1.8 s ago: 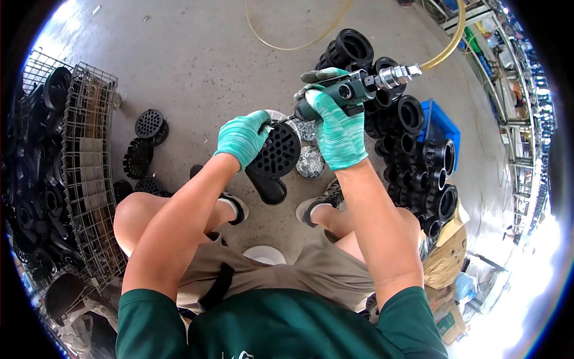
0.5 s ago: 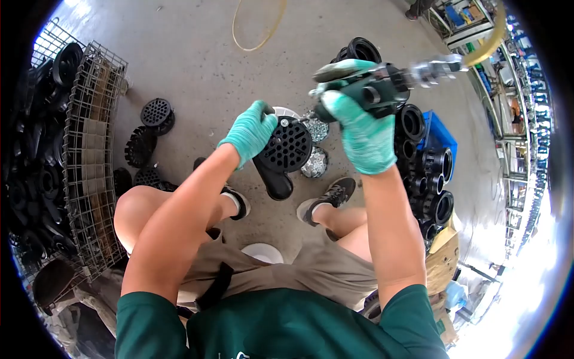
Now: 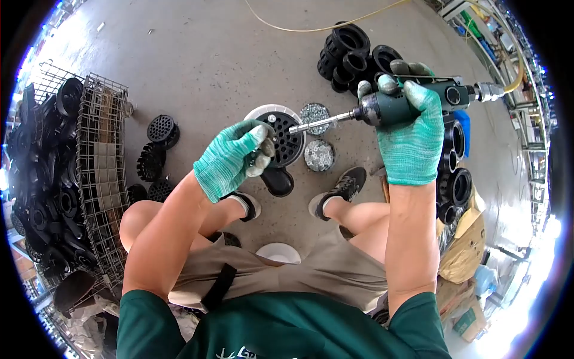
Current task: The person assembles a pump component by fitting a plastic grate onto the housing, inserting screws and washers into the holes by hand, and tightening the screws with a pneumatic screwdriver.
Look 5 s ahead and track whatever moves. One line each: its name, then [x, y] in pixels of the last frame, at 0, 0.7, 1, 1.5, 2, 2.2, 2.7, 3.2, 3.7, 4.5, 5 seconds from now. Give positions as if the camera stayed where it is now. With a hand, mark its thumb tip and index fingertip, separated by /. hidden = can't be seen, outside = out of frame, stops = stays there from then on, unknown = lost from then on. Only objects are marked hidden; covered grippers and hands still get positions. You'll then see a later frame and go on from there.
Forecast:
green pneumatic screwdriver with air hose: [408, 104] [392, 106] [333, 116] [292, 136] [290, 139] [297, 133] [304, 127] [295, 138] [312, 126] stops
handful of small metal screws and washers: [265, 142] [242, 125] [251, 125] [262, 130] [267, 135] [269, 137] [273, 138] [274, 149] [279, 146] [286, 142] [284, 148]
left hand: [263, 126]/[271, 133] [241, 131]/[248, 108] [247, 125]/[256, 109] [261, 133]/[270, 113] [263, 136]/[275, 121] [259, 132]/[274, 119] [259, 131]/[276, 120] [259, 135]/[274, 125] [263, 139]/[276, 127] [281, 147]/[288, 139] [284, 155]/[287, 144]
right hand: [411, 88]/[409, 65] [382, 94]/[376, 76] [304, 132]/[307, 114] [277, 157]/[282, 129] [278, 159]/[282, 131] [276, 151]/[283, 124] [280, 149]/[288, 124] [283, 156]/[287, 133] [289, 146]/[294, 126] [293, 148]/[296, 126] [289, 149]/[294, 132]

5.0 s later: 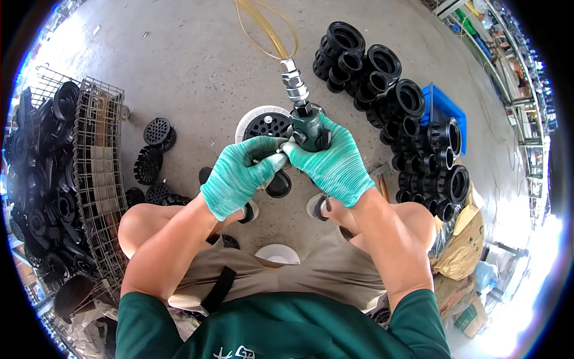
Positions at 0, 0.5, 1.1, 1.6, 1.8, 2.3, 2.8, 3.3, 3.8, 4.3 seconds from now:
green pneumatic screwdriver with air hose: [309, 126] [312, 126] [308, 126] [320, 137] [320, 135] [315, 140] [298, 146] [340, 137] [312, 155] [312, 162]
handful of small metal screws and washers: [282, 149] [285, 145] [278, 149] [245, 141] [249, 143] [261, 148] [276, 154] [227, 142] hidden hidden
left hand: [282, 155]/[285, 144] [280, 149]/[286, 140] [276, 149]/[283, 142] [247, 139]/[238, 131] [250, 146]/[246, 132] [248, 145]/[249, 128] [273, 161]/[274, 148] [230, 142]/[231, 144] [249, 151]/[249, 151] [246, 146]/[248, 146]
right hand: [287, 150]/[291, 132] [291, 149]/[294, 132] [287, 150]/[289, 141] [295, 141]/[298, 136] [296, 140]/[300, 137] [294, 148]/[296, 142] [282, 151]/[279, 143] [326, 129]/[329, 126] [298, 154]/[300, 152] [299, 163]/[299, 157]

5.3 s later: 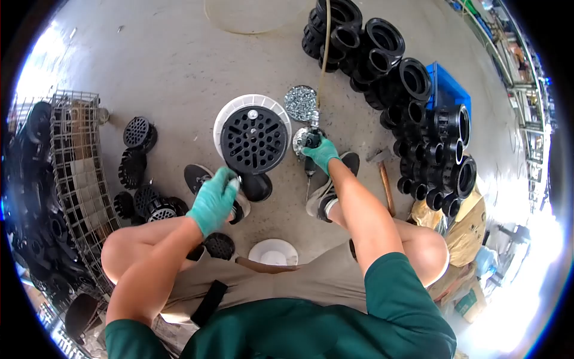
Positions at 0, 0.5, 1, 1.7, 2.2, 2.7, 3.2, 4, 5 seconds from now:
green pneumatic screwdriver with air hose: [311, 144] [312, 148] [312, 148] [312, 148] [312, 148] [312, 148] [312, 148] [312, 143] [422, 90]
hammer with wooden handle: [384, 178] [382, 165] [380, 155] [335, 183] [317, 191] [332, 177] [369, 144] [367, 165] [367, 165]
handful of small metal screws and washers: [237, 180] [246, 184] [256, 187] [217, 165] [218, 162] [219, 162] [185, 144] [203, 125] [258, 183]
left hand: [236, 180]/[236, 175] [252, 191]/[253, 182] [251, 187]/[250, 183] [219, 162]/[220, 162] [218, 161]/[220, 160] [217, 161]/[218, 161] [184, 143]/[191, 147] [202, 131]/[205, 129] [252, 186]/[260, 184]
right hand: [302, 151]/[311, 141] [365, 148]/[367, 149] [374, 159]/[382, 155] [313, 154]/[320, 144] [309, 162]/[314, 153] [328, 148]/[334, 147] [365, 149]/[373, 146] [300, 149]/[307, 146] [422, 62]/[424, 36]

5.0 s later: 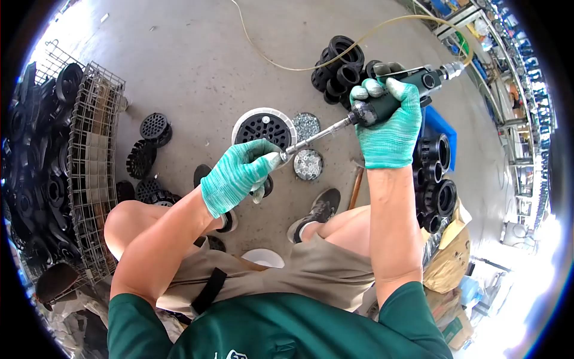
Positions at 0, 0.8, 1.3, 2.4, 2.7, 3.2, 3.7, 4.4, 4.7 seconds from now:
green pneumatic screwdriver with air hose: [390, 99] [351, 102] [333, 113] [334, 108] [381, 108] [397, 117] [336, 132] [319, 133] [326, 135]
handful of small metal screws and washers: [282, 157] [277, 145] [280, 150] [267, 148] [262, 147] [284, 153] [297, 141] stops
left hand: [279, 155]/[281, 161] [275, 151]/[273, 141] [281, 153]/[275, 145] [266, 144]/[271, 140] [259, 148]/[275, 134] [283, 144]/[291, 138] [294, 143]/[301, 131] [285, 145]/[290, 135] [288, 152]/[291, 140]
right hand: [390, 82]/[394, 69] [321, 103]/[325, 86] [299, 125]/[301, 109] [302, 116]/[305, 93] [364, 103]/[365, 80] [381, 113]/[379, 96] [308, 149]/[309, 132] [296, 150]/[301, 133] [302, 144]/[304, 134]

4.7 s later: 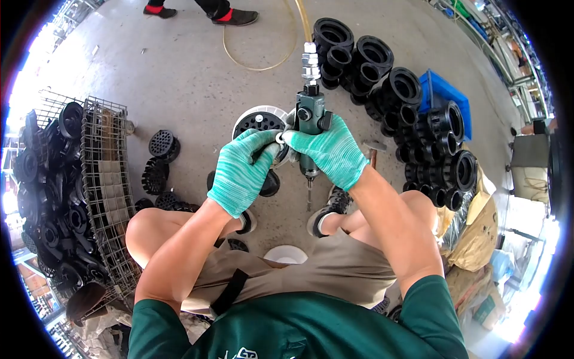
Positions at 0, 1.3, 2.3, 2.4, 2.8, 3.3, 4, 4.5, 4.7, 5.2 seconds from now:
green pneumatic screwdriver with air hose: [309, 124] [305, 128] [360, 83] [356, 82] [323, 80] [280, 95] [230, 118] [223, 131] [223, 127] [219, 133]
black pump housing with perforated grate: [263, 139] [263, 139] [263, 139] [263, 139] [263, 139] [263, 139] [255, 159] [255, 168] stops
handful of small metal screws and washers: [281, 138] [282, 144] [250, 143] [250, 143] [234, 132] [245, 145] hidden hidden hidden hidden
left hand: [275, 148]/[277, 135] [275, 155]/[277, 142] [244, 142]/[244, 137] [245, 144]/[245, 138] [235, 139]/[234, 132] [239, 151]/[238, 143] [247, 156]/[243, 139] [252, 156]/[246, 137] stops
right hand: [285, 138]/[288, 127] [284, 144]/[285, 135] [363, 53]/[350, 57] [360, 53]/[346, 57] [311, 60]/[311, 57] [255, 97]/[260, 83] [212, 139]/[205, 122] [206, 153]/[200, 136] [205, 153]/[199, 135] [203, 156]/[198, 140]

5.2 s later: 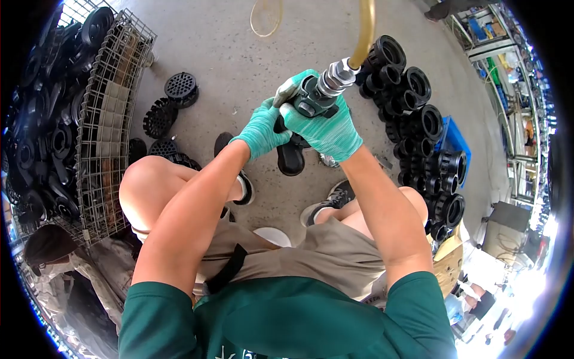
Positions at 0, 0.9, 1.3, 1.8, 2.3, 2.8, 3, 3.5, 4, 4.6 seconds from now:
green pneumatic screwdriver with air hose: [312, 97] [370, 65] [361, 66] [376, 72] [377, 110] [373, 117] [373, 117] [342, 96] [311, 93] [422, 103]
black pump housing with perforated grate: [291, 144] [304, 123] [305, 122] [305, 123] [305, 123] [305, 123] [305, 123] [297, 127] [292, 133] [310, 124]
left hand: [292, 132]/[291, 108] [295, 142]/[294, 99] stops
right hand: [282, 112]/[284, 94] [333, 63]/[337, 50] [332, 67]/[334, 55] [341, 74]/[344, 56] [344, 112]/[351, 91] [339, 120]/[345, 103] [340, 120]/[345, 102] [308, 100]/[313, 78] [279, 106]/[280, 89] [395, 100]/[403, 81]

